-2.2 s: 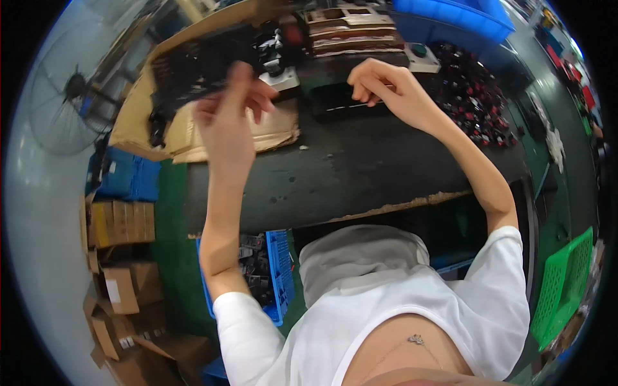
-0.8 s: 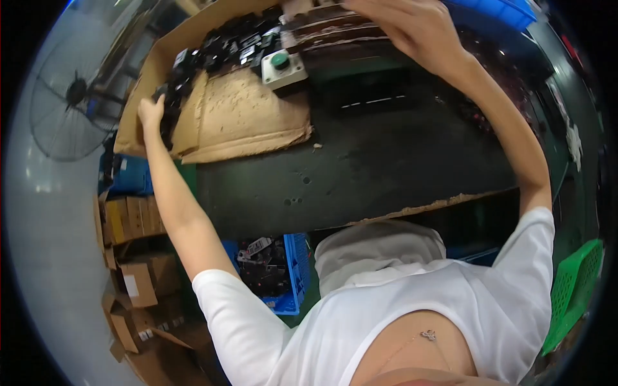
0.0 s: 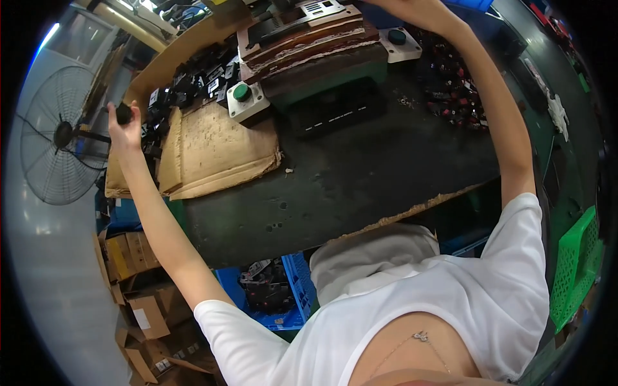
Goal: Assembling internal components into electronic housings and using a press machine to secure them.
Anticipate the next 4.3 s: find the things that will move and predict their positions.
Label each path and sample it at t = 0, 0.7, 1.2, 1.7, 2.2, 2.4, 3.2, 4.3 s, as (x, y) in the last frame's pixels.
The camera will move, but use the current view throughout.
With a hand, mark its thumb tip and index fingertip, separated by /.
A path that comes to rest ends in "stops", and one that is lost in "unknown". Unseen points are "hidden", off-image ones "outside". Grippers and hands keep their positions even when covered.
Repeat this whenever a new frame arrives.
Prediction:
black power socket module: (124, 114) (257, 22) (292, 15) (288, 16) (291, 18) (291, 18) (284, 18) (292, 20)
red rocker switch: hidden hidden hidden hidden hidden hidden (382, 10) outside
left hand: (112, 104)/(120, 101) (258, 35)/(253, 7) (292, 23)/(292, 2) (282, 19)/(282, 4) (284, 26)/(278, 12) (287, 24)/(285, 9) (275, 26)/(280, 6) (285, 24)/(285, 8)
right hand: outside (434, 39)/(430, 34) (428, 52)/(424, 43) (430, 56)/(422, 46) (437, 61)/(419, 43) (438, 47)/(428, 31) (384, 4)/outside outside

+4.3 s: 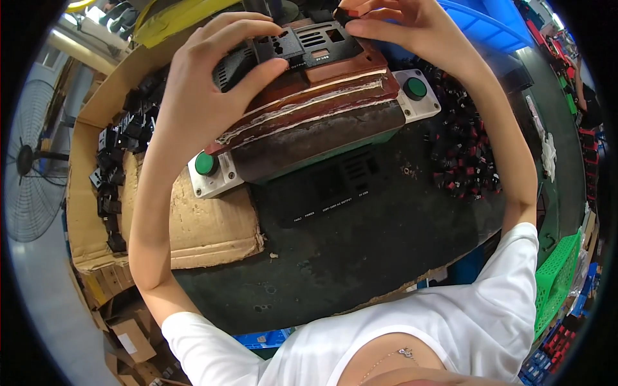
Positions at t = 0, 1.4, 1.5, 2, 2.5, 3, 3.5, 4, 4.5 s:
black vented faceplate: (288, 55) (288, 55) (288, 55) (288, 55) (288, 55) (288, 55) (286, 58) (317, 154) (295, 275)
black power socket module: (278, 48) (278, 50) (278, 50) (278, 50) (278, 50) (278, 50) (278, 50) (299, 135) (261, 273)
red rocker switch: (345, 16) (335, 33) (335, 33) (335, 33) (335, 33) (335, 33) (330, 34) (370, 130) (348, 221)
left hand: (269, 60)/(272, 33) (212, 178)/(203, 157) (213, 180)/(203, 161) (214, 186)/(204, 170) (214, 184)/(207, 170) (188, 138)/(186, 136) (271, 86)/(258, 38) (274, 168)/(275, 134) (247, 261)/(251, 320)
right hand: (351, 27)/outside (358, 43)/(358, 30) (364, 29)/(358, 17) (439, 97)/(427, 87) (436, 95)/(423, 86) (434, 96)/(422, 86) (432, 93)/(420, 85) (389, 132)/(381, 104) (366, 236)/(368, 222)

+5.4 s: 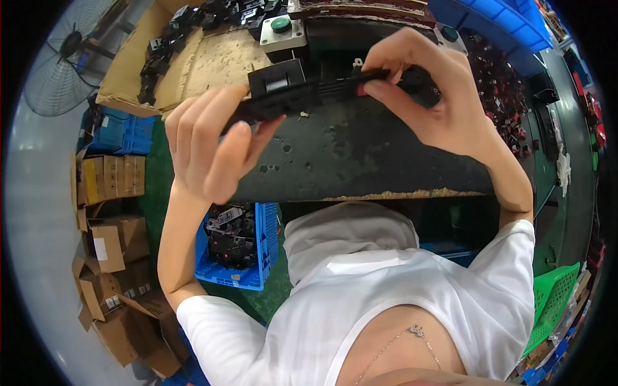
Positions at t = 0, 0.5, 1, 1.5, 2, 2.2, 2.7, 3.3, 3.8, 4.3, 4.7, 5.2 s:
black vented faceplate: (301, 96) (301, 108) (280, 131) (235, 164) (214, 178) (197, 183) hidden hidden hidden hidden hidden hidden
black power socket module: (277, 84) (293, 101) (274, 125) (229, 160) (207, 178) (190, 188) hidden hidden hidden hidden hidden hidden
red rocker switch: (360, 86) (366, 82) (350, 118) (284, 132) (242, 140) (202, 147) hidden hidden hidden hidden hidden hidden
black vented faceplate: (369, 70) (369, 70) (369, 70) (369, 70) (366, 66) (370, 61) (367, 66) outside outside stops
black power socket module: hidden hidden hidden hidden hidden hidden hidden hidden (238, 34) outside outside outside
left hand: (268, 113)/(245, 109) (285, 135)/(228, 61) (283, 176)/(251, 130) (248, 184)/(215, 155) (226, 189)/(189, 170) (184, 194)/(177, 167) (141, 205)/(144, 172) (251, 44)/(269, 14) (238, 43)/(233, 17) outside outside outside
right hand: (377, 85)/(370, 62) (369, 66)/(364, 78) (352, 99)/(349, 102) (379, 84)/(389, 72) (391, 83)/(392, 68) (390, 83)/(392, 67) (387, 69)/(388, 60) outside outside (480, 38)/(478, 35) (478, 34)/(479, 34) (485, 38)/(486, 36)

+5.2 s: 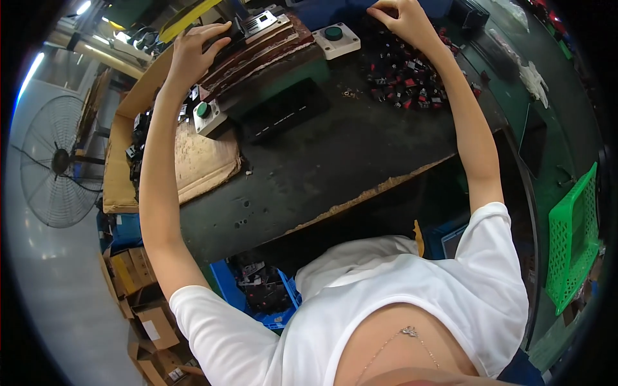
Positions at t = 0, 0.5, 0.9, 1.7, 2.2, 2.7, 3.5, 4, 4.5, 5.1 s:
red rocker switch: hidden hidden (371, 66) (364, 69) (359, 66) (355, 63) (299, 15) (271, 5) hidden hidden
left hand: (226, 38)/(229, 23) (224, 36)/(228, 22) (230, 41)/(233, 28) (231, 40)/(236, 24) (228, 38)/(238, 24) (222, 44)/(226, 26) (214, 123)/(198, 103) (221, 123)/(195, 100) (220, 120)/(201, 98) (215, 116)/(205, 97)
right hand: (373, 10)/(376, 7) (382, 54)/(374, 51) (376, 72)/(364, 65) (370, 72)/(356, 64) (366, 74)/(351, 62) (361, 71)/(346, 59) (306, 14)/(296, 8) (279, 9)/(271, 5) (365, 7)/(351, 11) (364, 16)/(351, 25)

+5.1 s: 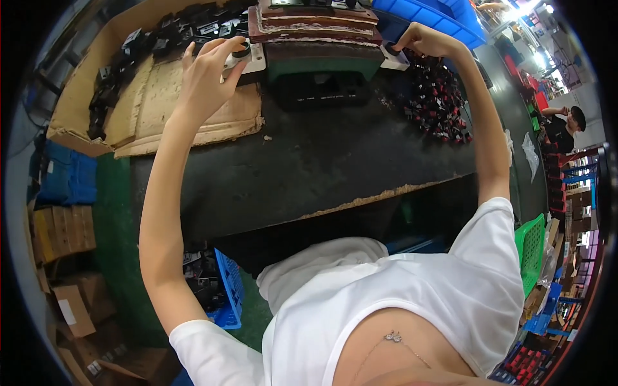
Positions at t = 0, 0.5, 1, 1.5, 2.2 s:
black vented faceplate: (314, 3) (309, 3) (305, 3) (304, 2) (294, 45)
black power socket module: hidden hidden outside outside (288, 40)
left hand: (239, 63)/(243, 38) (219, 52)/(230, 36) (202, 55)/(201, 37) (214, 60)/(215, 46) (231, 62)/(239, 49)
right hand: (410, 46)/(394, 47) (406, 35)/(391, 35) (311, 14)/outside (313, 9)/outside (310, 56)/(286, 32)

